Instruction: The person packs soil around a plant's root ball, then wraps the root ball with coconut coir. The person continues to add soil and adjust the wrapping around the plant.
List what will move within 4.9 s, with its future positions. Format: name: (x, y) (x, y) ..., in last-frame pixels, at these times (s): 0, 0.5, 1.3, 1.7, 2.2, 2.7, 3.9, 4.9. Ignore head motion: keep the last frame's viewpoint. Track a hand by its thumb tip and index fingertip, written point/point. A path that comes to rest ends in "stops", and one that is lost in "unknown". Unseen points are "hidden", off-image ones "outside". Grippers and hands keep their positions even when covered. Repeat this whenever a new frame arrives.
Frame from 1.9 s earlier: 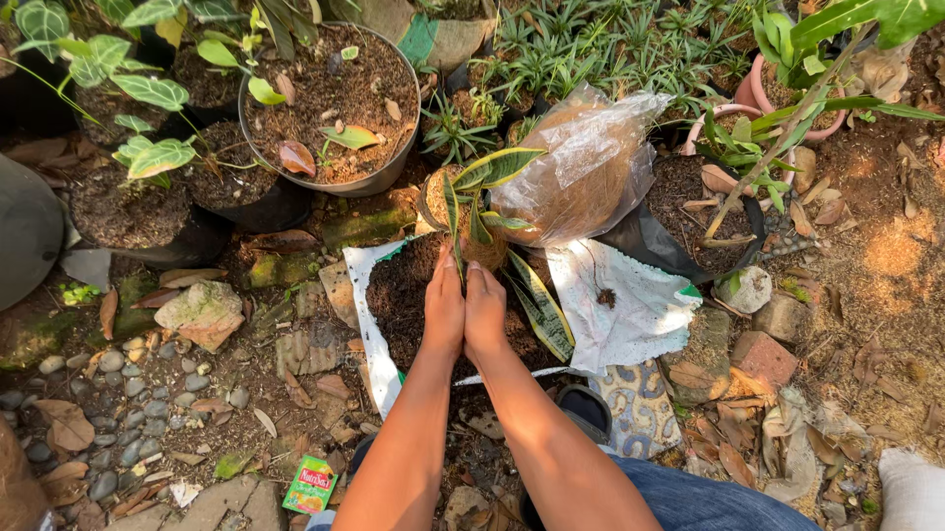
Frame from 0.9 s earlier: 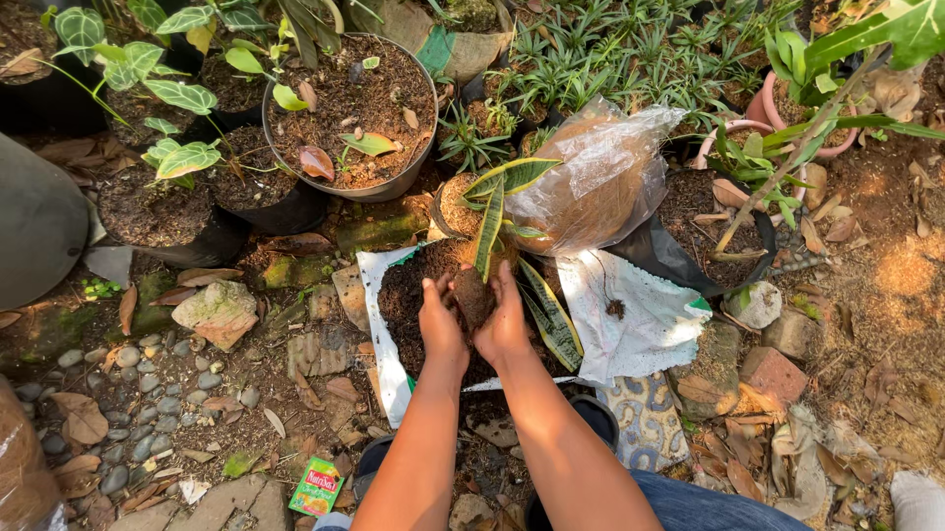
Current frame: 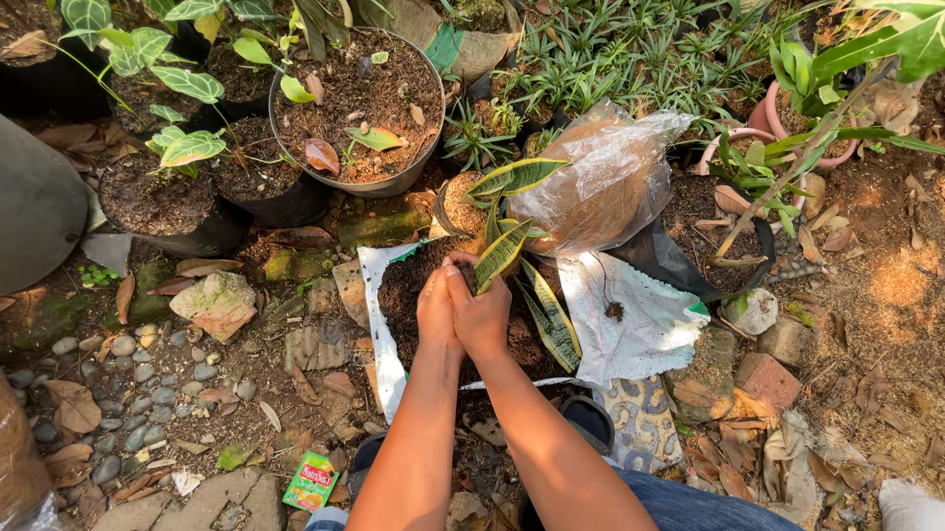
snake plant cutting with soil root ball: (472, 277) (475, 273) (470, 267) (430, 278) (423, 271) (441, 280) (438, 289) (439, 290)
left hand: (444, 263)/(458, 267) (430, 253)/(458, 242) (445, 252)/(463, 242) (414, 252)/(430, 244) (426, 249)/(440, 245) (427, 256)/(442, 250) (421, 261)/(433, 268) (426, 267)/(425, 272)
right hand: (451, 271)/(457, 261) (455, 265)/(458, 254) (475, 249)/(463, 243) (473, 263)/(466, 238) (436, 277)/(436, 247) (465, 271)/(472, 243) (497, 320)/(517, 300) (476, 294)/(473, 288)

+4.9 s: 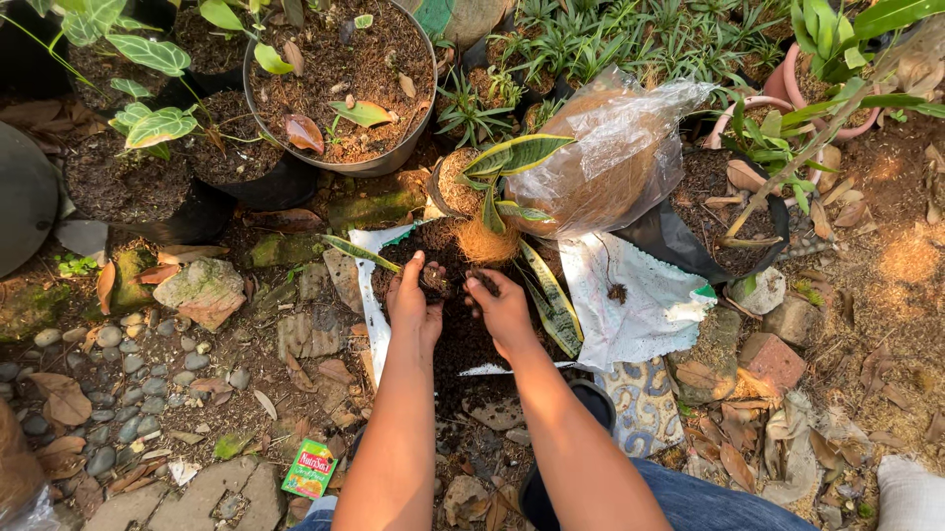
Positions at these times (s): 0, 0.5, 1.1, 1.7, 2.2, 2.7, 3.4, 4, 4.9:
snake plant cutting with soil root ball: (431, 279) (452, 273) (455, 271) (460, 271) (466, 249) (461, 262) (451, 270) (453, 251) (443, 253)
left hand: (417, 254)/(417, 260) (441, 251)/(434, 257) (438, 250)/(437, 255) (444, 250)/(442, 247) (467, 244)/(476, 228) (432, 231)/(450, 229) (426, 233)/(447, 229) (477, 237)/(470, 227) (406, 225)/(433, 208)
right hand: (470, 282)/(468, 276) (473, 250)/(459, 244) (497, 243)/(475, 225) (499, 237)/(471, 224) (493, 237)/(473, 242) (497, 234)/(473, 208) (503, 234)/(482, 213) (482, 236)/(460, 231) (490, 221)/(449, 209)

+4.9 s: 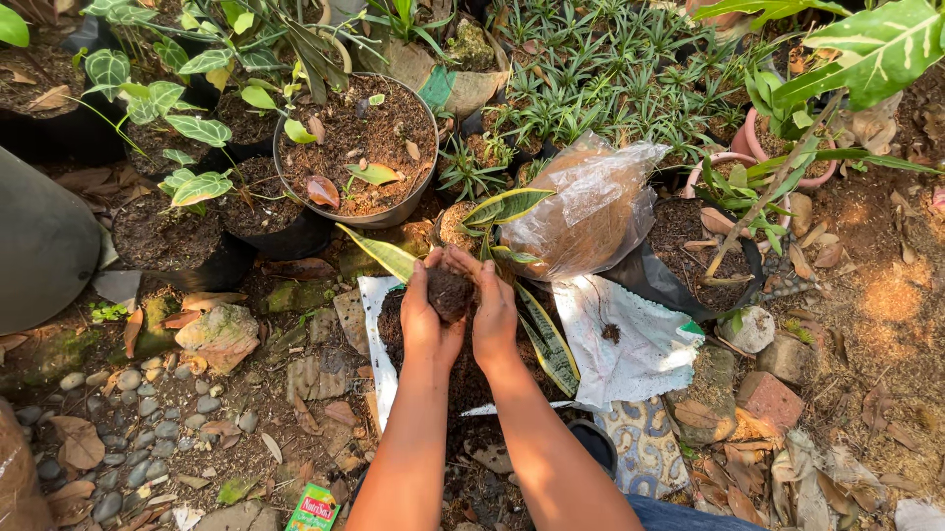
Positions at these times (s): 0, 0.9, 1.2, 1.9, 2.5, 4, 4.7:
snake plant cutting with soil root ball: (447, 291) (459, 289) (464, 295) (458, 301) (483, 300) (467, 292) (439, 299)
left hand: (415, 266)/(439, 252) (488, 287)/(469, 270) (486, 293)/(472, 274) (479, 297)/(471, 287) (505, 307)/(484, 280) (480, 284)/(480, 277) (425, 280)/(444, 278)
right hand: (488, 262)/(452, 252) (490, 275)/(463, 272) (488, 283)/(473, 278) (495, 285)/(469, 281) (492, 285)/(473, 279) (487, 280)/(471, 279) (462, 280)/(456, 254)

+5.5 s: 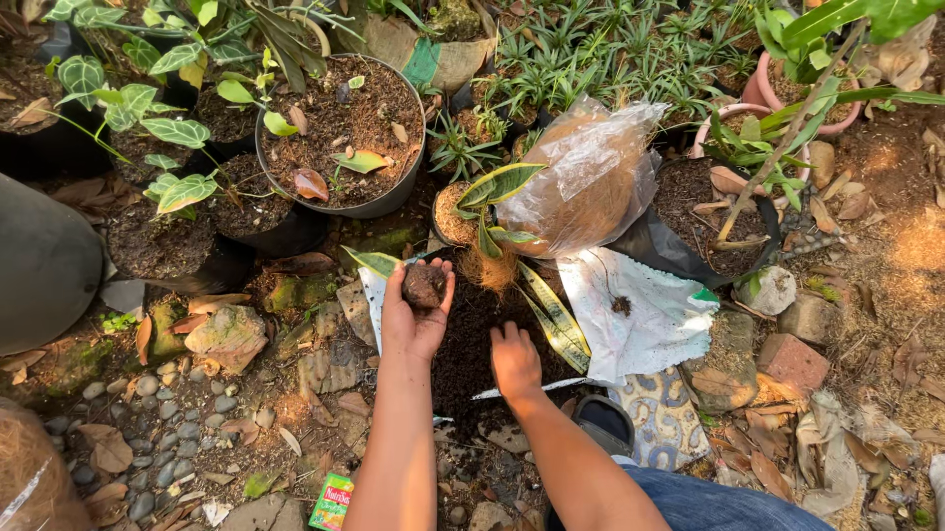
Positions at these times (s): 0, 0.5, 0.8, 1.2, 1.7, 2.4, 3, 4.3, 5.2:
snake plant cutting with soil root ball: (422, 283) (418, 294) (415, 293) (408, 280) (417, 274) (455, 273) (457, 277) (440, 283) (393, 280)
left hand: (397, 267)/(421, 262) (397, 272)/(409, 271) (392, 276)/(403, 279) (391, 267)/(407, 262) (389, 261)/(398, 252) (472, 272)/(458, 251) (478, 275)/(468, 263) (453, 277)/(447, 274) (422, 279)/(414, 275)
right hand: (500, 349)/(496, 327) (473, 324)/(473, 318) (446, 288)/(441, 279) (417, 297)/(425, 257) (433, 291)/(439, 252) (486, 257)/(460, 255) (486, 258)/(467, 257) (503, 276)/(472, 272) (641, 277)/(645, 288)

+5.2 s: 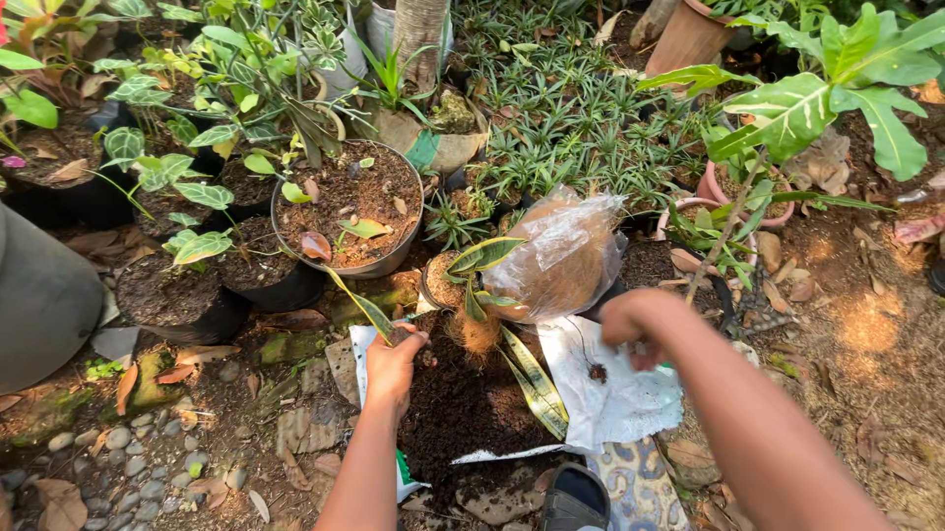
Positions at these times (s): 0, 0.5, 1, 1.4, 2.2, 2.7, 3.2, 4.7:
snake plant cutting with soil root ball: (396, 335) (406, 339) (415, 344) (422, 341) (428, 349) (426, 354) (424, 351) (466, 377)
clear plastic bag of coconut coir: (558, 261) (544, 256) (556, 262) (555, 265) (578, 243) (570, 268) (559, 272) (559, 272)
tuft of brown coconut coir: hidden hidden hidden hidden hidden (620, 202) (596, 221) (618, 216)
left hand: (423, 335)/(415, 331) (432, 340)/(424, 336) (441, 343)/(432, 340) (449, 344)/(440, 342) (452, 352)/(443, 349) (452, 355)/(444, 352) (451, 351)/(443, 347) (488, 377)/(463, 377)
right hand: (620, 339)/(624, 349) (558, 286)/(532, 269) (616, 238)/(624, 227) (599, 245)/(597, 240) (634, 211)/(634, 199) (644, 177)/(648, 172) (602, 231)/(605, 211) (618, 225)/(618, 205)

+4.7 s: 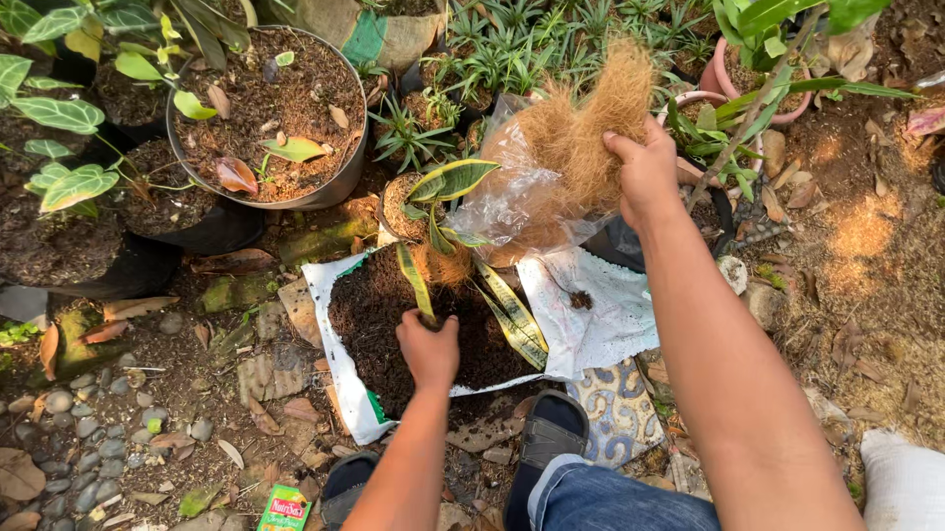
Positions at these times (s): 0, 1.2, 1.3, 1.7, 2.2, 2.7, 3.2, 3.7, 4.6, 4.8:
snake plant cutting with soil root ball: (430, 319) (477, 323) (477, 323) (477, 323) (477, 323) (477, 323) hidden hidden hidden hidden
clear plastic bag of coconut coir: (524, 192) (524, 192) (524, 192) (524, 192) (524, 192) (524, 192) (548, 181) stops
tuft of brown coconut coir: (608, 121) (556, 127) (573, 114) (683, 54) (546, 122) (590, 98) (621, 68) (507, 180) (389, 309) (410, 319)
left hand: (455, 318)/(426, 318) (394, 337)/(375, 322) (369, 368)/(355, 344) (398, 404)/(389, 382) (399, 406)/(391, 384) (413, 368)/(405, 357) (599, 223)/(589, 165) (441, 154)/(505, 143) (380, 302)/(378, 265) (391, 295)/(400, 272)
right hand: (608, 133)/(610, 105) (571, 147)/(564, 122) (591, 134)/(586, 103) (679, 77)/(678, 43) (542, 147)/(536, 133) (596, 121)/(585, 101) (646, 85)/(634, 45) (536, 200)/(516, 159) (422, 292)/(409, 275) (416, 291)/(403, 275)

